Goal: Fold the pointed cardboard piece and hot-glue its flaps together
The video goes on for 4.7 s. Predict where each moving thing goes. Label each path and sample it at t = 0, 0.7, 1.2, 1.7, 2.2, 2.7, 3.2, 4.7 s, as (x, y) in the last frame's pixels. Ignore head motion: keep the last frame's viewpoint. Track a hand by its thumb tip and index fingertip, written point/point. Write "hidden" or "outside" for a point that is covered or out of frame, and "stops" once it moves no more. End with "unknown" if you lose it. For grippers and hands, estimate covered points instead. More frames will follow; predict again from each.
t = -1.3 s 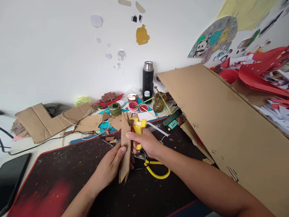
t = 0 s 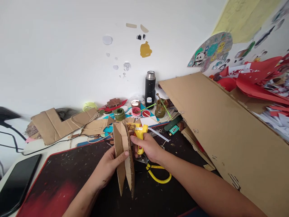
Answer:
pointed folded cardboard piece: (124, 154) (125, 152) (123, 153) (109, 160) (102, 163) stops
yellow hot glue gun: (140, 133) (140, 133) (139, 134) (146, 126) (141, 128) (141, 127) (144, 130) (140, 135)
left hand: (131, 151)/(131, 146) (120, 143)/(126, 139) (119, 143)/(124, 140) (108, 137)/(124, 145) (103, 146)/(114, 162) (106, 144)/(116, 161) (109, 144)/(117, 162) (110, 146)/(116, 166)
right hand: (130, 136)/(132, 143) (127, 137)/(133, 142) (126, 139)/(133, 144) (141, 123)/(133, 132) (139, 124)/(131, 137) (141, 122)/(134, 138) (139, 127)/(141, 144) (135, 134)/(140, 150)

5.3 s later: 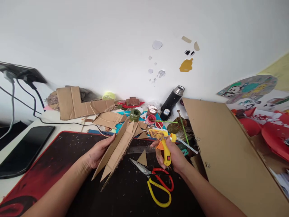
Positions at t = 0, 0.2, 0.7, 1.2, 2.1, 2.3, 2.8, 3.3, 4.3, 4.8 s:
pointed folded cardboard piece: (117, 148) (120, 145) (124, 149) (124, 160) (116, 141) (117, 141) (118, 143) stops
yellow hot glue gun: (164, 139) (158, 142) (143, 143) (144, 147) (141, 153) (140, 154) (136, 157) (135, 157) (135, 157) (133, 157)
left hand: (118, 136)/(125, 143) (117, 135)/(124, 136) (119, 143)/(128, 142) (118, 146)/(132, 152) (120, 152)/(124, 136) (121, 154)/(124, 140) (121, 156)/(122, 142) (122, 156)/(123, 139) (121, 157)/(123, 144) (121, 158)/(118, 152)
right hand: (164, 136)/(151, 147) (159, 139)/(146, 153) (138, 142)/(133, 153) (139, 145)/(131, 155) (136, 150)/(127, 165) (134, 153)/(126, 168) (130, 156)/(126, 173) (129, 155)/(126, 174) (127, 156)/(126, 174) (127, 157)/(125, 176)

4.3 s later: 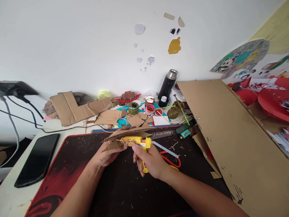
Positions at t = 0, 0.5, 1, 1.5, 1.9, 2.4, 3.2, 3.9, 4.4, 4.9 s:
left hand: (127, 147)/(126, 135) (127, 147)/(123, 143) (126, 148)/(128, 129) (126, 148)/(126, 138) (128, 147)/(127, 140) (128, 147)/(128, 135) (127, 148)/(127, 139) (127, 152)/(128, 135) (128, 151)/(128, 136) (128, 148)/(126, 144)
right hand: (132, 144)/(135, 160) (131, 145)/(135, 162) (130, 147)/(133, 163) (131, 146)/(134, 163) (133, 144)/(136, 160) (133, 143)/(136, 159) (129, 146)/(133, 164) (128, 148)/(132, 165) (128, 148)/(133, 166) (131, 147)/(135, 163)

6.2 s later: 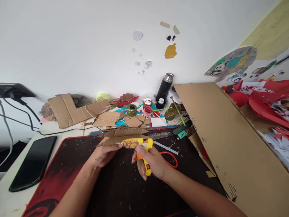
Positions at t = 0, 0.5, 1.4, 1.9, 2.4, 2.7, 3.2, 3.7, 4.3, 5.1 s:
pointed folded cardboard piece: (120, 136) (91, 124) (109, 134) (116, 139) (114, 138) (114, 137) (122, 149) (130, 143) (131, 144) (129, 147)
yellow hot glue gun: (142, 146) (158, 135) (131, 166) (136, 163) stops
left hand: (123, 144)/(124, 137) (83, 124)/(91, 116) (99, 126)/(110, 124) (110, 128)/(118, 128) unknown
right hand: (136, 145)/(132, 162) (154, 130)/(146, 140) (129, 175)/(143, 172) (148, 141)/(148, 144) (142, 137)/(143, 142) (137, 137)/(138, 141) (136, 125)/(134, 132) (138, 124)/(137, 130) (144, 123)/(139, 127) (141, 126)/(142, 127)

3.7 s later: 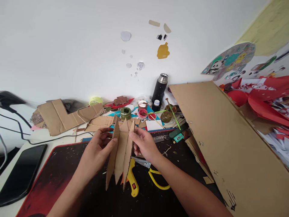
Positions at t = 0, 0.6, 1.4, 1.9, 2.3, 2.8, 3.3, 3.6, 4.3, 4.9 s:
pointed folded cardboard piece: (121, 152) (121, 152) (120, 156) (120, 156) (120, 157) (119, 159) (117, 161) (118, 160) (117, 160) (116, 162)
left hand: (119, 136)/(116, 132) (128, 133)/(125, 138) (127, 134)/(126, 138) (127, 135)/(127, 138) (128, 135)/(128, 137) (129, 134)/(127, 139) (129, 134)/(127, 139) (127, 134)/(127, 139) (129, 133)/(127, 135) (130, 133)/(128, 135)
right hand: (128, 132)/(129, 136) (136, 130)/(132, 133) (133, 132)/(135, 132) (133, 132)/(135, 134) (133, 132)/(136, 133) (133, 132)/(136, 135) (132, 132)/(137, 136) (132, 132)/(136, 137) stops

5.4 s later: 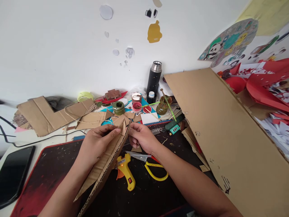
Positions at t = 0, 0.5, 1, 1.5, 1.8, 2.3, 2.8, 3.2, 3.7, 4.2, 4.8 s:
pointed folded cardboard piece: (107, 162) (109, 160) (110, 159) (112, 159) (113, 160) (114, 164) (115, 165) (118, 166) (122, 171) (129, 175) (116, 165)
left hand: (122, 129)/(122, 131) (122, 129)/(121, 131) (123, 129)/(120, 130) (121, 129)/(120, 130) (119, 130)/(118, 130) (116, 136)/(117, 134) (117, 136)/(117, 137) (113, 147)/(120, 143) unknown
right hand: (125, 127)/(127, 132) (125, 127)/(127, 132) (126, 126)/(127, 131) (126, 126)/(127, 131) (125, 127)/(127, 131) (123, 135)/(127, 135) (122, 136)/(125, 137) (122, 142)/(123, 139) (127, 153)/(124, 145) (128, 162)/(127, 151) (123, 147)/(127, 145)

